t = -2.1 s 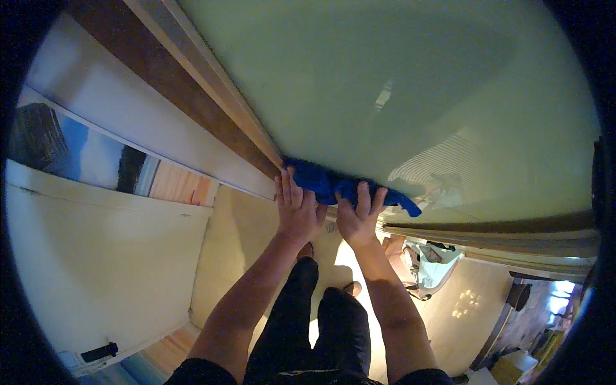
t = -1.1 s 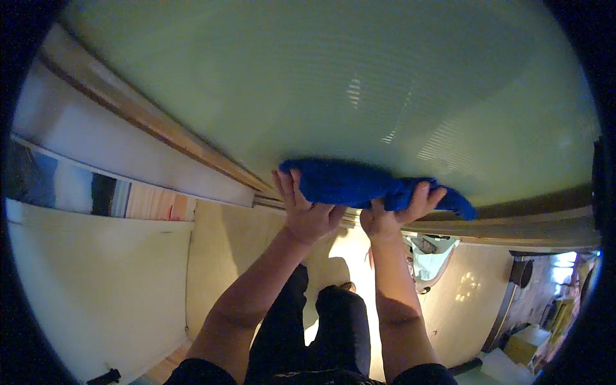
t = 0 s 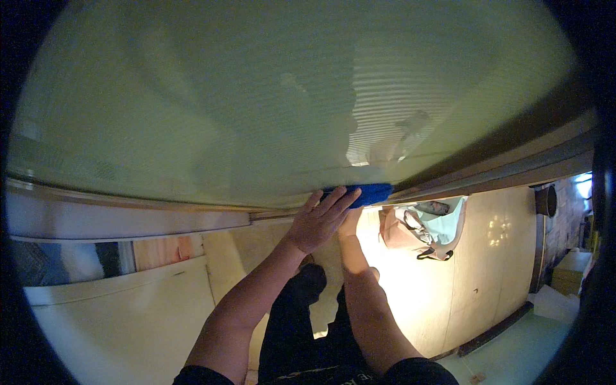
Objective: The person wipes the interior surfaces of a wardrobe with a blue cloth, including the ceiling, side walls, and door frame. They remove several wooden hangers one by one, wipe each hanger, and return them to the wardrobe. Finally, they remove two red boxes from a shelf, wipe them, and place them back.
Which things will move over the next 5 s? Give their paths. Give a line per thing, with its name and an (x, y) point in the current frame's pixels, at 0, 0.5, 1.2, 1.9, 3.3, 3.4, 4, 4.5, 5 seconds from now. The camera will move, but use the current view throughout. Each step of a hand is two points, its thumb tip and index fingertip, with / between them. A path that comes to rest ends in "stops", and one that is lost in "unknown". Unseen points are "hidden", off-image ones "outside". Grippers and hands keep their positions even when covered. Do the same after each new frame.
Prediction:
blue cloth: (364, 194) (296, 210) (187, 213) hidden hidden hidden hidden hidden outside
green glass sliding door: (298, 101) (298, 101) outside hidden hidden hidden hidden hidden hidden
left hand: (344, 214)/(355, 198) (265, 228)/(267, 212) (144, 198)/(162, 174) (302, 173)/(302, 141) (412, 161)/(407, 141) (418, 161)/(413, 140) unknown
right hand: (338, 194)/(345, 184) (291, 197)/(273, 184) (165, 245)/(176, 230) (87, 311)/(25, 235) unknown

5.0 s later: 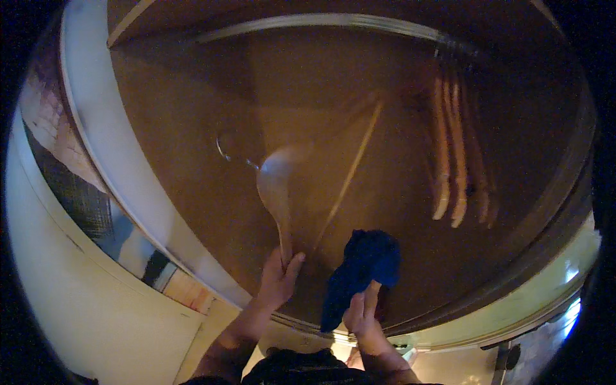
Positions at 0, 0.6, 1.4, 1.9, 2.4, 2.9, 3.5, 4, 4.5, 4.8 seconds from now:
blue cloth: (364, 268) (238, 236) (308, 216) (331, 239) (316, 241) (268, 289) (329, 315) (306, 250) (327, 248) (348, 242)
wooden hanger: (284, 178) (250, 254) (245, 252) (257, 248) (257, 244) (231, 214) (258, 269) (292, 275) (269, 268) (274, 254)
left hand: (300, 255)/(296, 253) (227, 286)/(227, 281) (228, 287)/(229, 289) (239, 287)/(242, 290) (245, 285)/(249, 292) (242, 252)/(249, 264) (265, 253)/(253, 228) (289, 283)/(285, 274) (258, 278)/(261, 280) (262, 262)/(264, 265)
right hand: (344, 303)/(353, 288) (214, 260)/(225, 231) (328, 196)/(330, 197) (363, 202)/(352, 198) (345, 193)/(339, 199) (278, 268)/(280, 265) (322, 295)/(322, 292) (296, 280)/(303, 263) (326, 250)/(339, 250) (353, 234)/(358, 238)

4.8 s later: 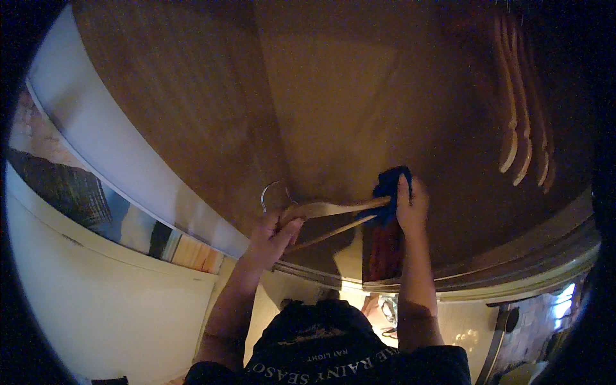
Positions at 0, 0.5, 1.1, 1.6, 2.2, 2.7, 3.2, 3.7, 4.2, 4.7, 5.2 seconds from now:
blue cloth: (390, 190) (390, 191) (295, 94) (256, 90) (400, 178) (451, 218) (401, 219) (352, 178) (347, 185) (383, 189) (369, 192)
wooden hanger: (316, 212) (288, 131) outside (232, 21) (191, 58) stops
wooden hanger: (504, 91) (504, 91) (504, 91) (504, 91) (504, 91) (518, 103) (411, 103) (345, 187) (321, 207) (314, 214) (316, 208)
left hand: (297, 221)/(297, 224) (273, 137)/(270, 133) (256, 4)/(273, 3) (231, 20)/(259, 15) (369, 150)/(379, 145) (521, 95)/(509, 94) (398, 157)/(399, 147) (314, 239)/(318, 251) (301, 250)/(303, 265) (283, 265)/(285, 282) (287, 258)/(297, 274)
right hand: (397, 181)/(399, 185) (399, 195)/(412, 175) (266, 104)/(274, 65) (248, 115)/(241, 103) (409, 191)/(421, 174) (456, 228)/(467, 211) (410, 219)/(416, 204) (329, 197)/(345, 180) (339, 187)/(350, 189) (399, 158)/(405, 153) (400, 158)/(394, 163)

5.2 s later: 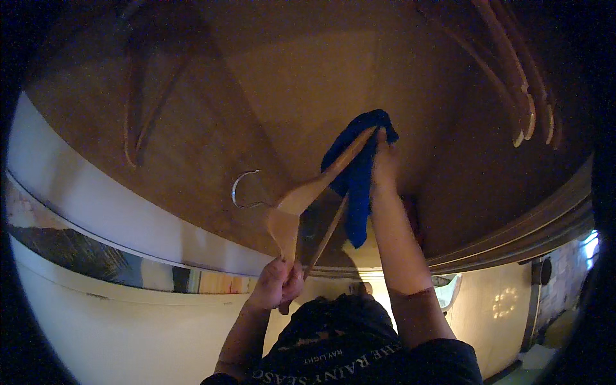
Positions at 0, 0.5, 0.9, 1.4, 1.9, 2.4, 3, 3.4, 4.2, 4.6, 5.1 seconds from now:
blue cloth: (358, 173) (365, 180) (375, 175) (366, 182) (326, 223) (362, 205) (386, 210) (360, 224) (425, 190) (279, 113) (203, 97)
wooden hanger: (300, 204) (310, 211) (315, 212) (318, 196) (299, 168) (341, 166) (323, 238) (321, 245) (296, 97) (199, 10) (162, 33)
left hand: (278, 264)/(295, 278) (286, 264)/(295, 277) (292, 267)/(303, 279) (298, 252)/(307, 274) (292, 224)/(312, 235) (347, 247)/(346, 229) (307, 251)/(290, 240) (319, 251)/(308, 240) (273, 112)/(251, 87) (229, 26)/(204, 6) (162, 49)/(167, 43)
right hand: (380, 129)/(378, 136) (389, 145)/(368, 147) (396, 145)/(377, 146) (381, 151)/(366, 156) (341, 209)/(315, 211) (336, 211)/(349, 184) (391, 243)/(397, 225) (367, 241)/(369, 231) (407, 198)/(418, 169) (250, 121)/(243, 84) (198, 130)/(186, 107)

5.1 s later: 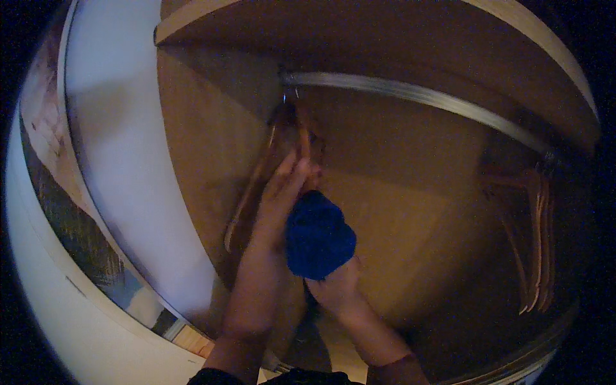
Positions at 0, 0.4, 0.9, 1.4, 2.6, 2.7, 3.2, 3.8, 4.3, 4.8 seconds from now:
blue cloth: (319, 237) (352, 262) (453, 331) (444, 333) outside outside outside outside outside outside
wooden hanger: (305, 149) (255, 151) stops
wooden hanger: (534, 231) (534, 231) (528, 216) (518, 198) outside outside outside outside outside outside
left hand: (301, 169)/(296, 153) (367, 318)/(390, 290) (534, 223)/(516, 211) (512, 198)/(504, 187) outside outside outside outside outside outside
right hand: (302, 261)/(301, 237) (335, 285)/(346, 264) (455, 324)/(463, 316) (445, 329)/(452, 319) outside outside outside unknown

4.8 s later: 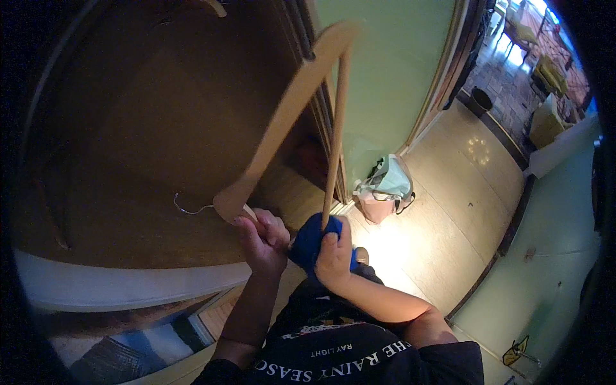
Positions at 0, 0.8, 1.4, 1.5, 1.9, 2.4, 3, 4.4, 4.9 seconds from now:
blue cloth: (313, 245) (293, 207) (364, 209) (389, 201) (375, 208) (324, 213) (71, 187) (204, 152) (230, 167)
wooden hanger: (269, 164) (270, 176) (296, 227) (293, 220) (294, 216) (203, 220) (39, 157) (45, 196) (45, 196)
wooden hanger: outside outside outside outside outside outside outside (138, 19) (138, 127)
left hand: (234, 221)/(268, 224) (283, 237)/(285, 216) (285, 241)/(270, 230) (276, 231)/(259, 221) (283, 230)/(269, 218) (188, 228)/(179, 217) (40, 149)/(40, 142) (167, 31)/(170, 30) (201, 186)/(189, 175)
right hand: (328, 233)/(322, 222) (285, 221)/(290, 178) (345, 230)/(347, 202) (355, 223)/(369, 197) (357, 225)/(356, 191) (318, 205)/(309, 181) (82, 185)/(50, 165) (196, 115)/(202, 111) (226, 134)/(234, 126)

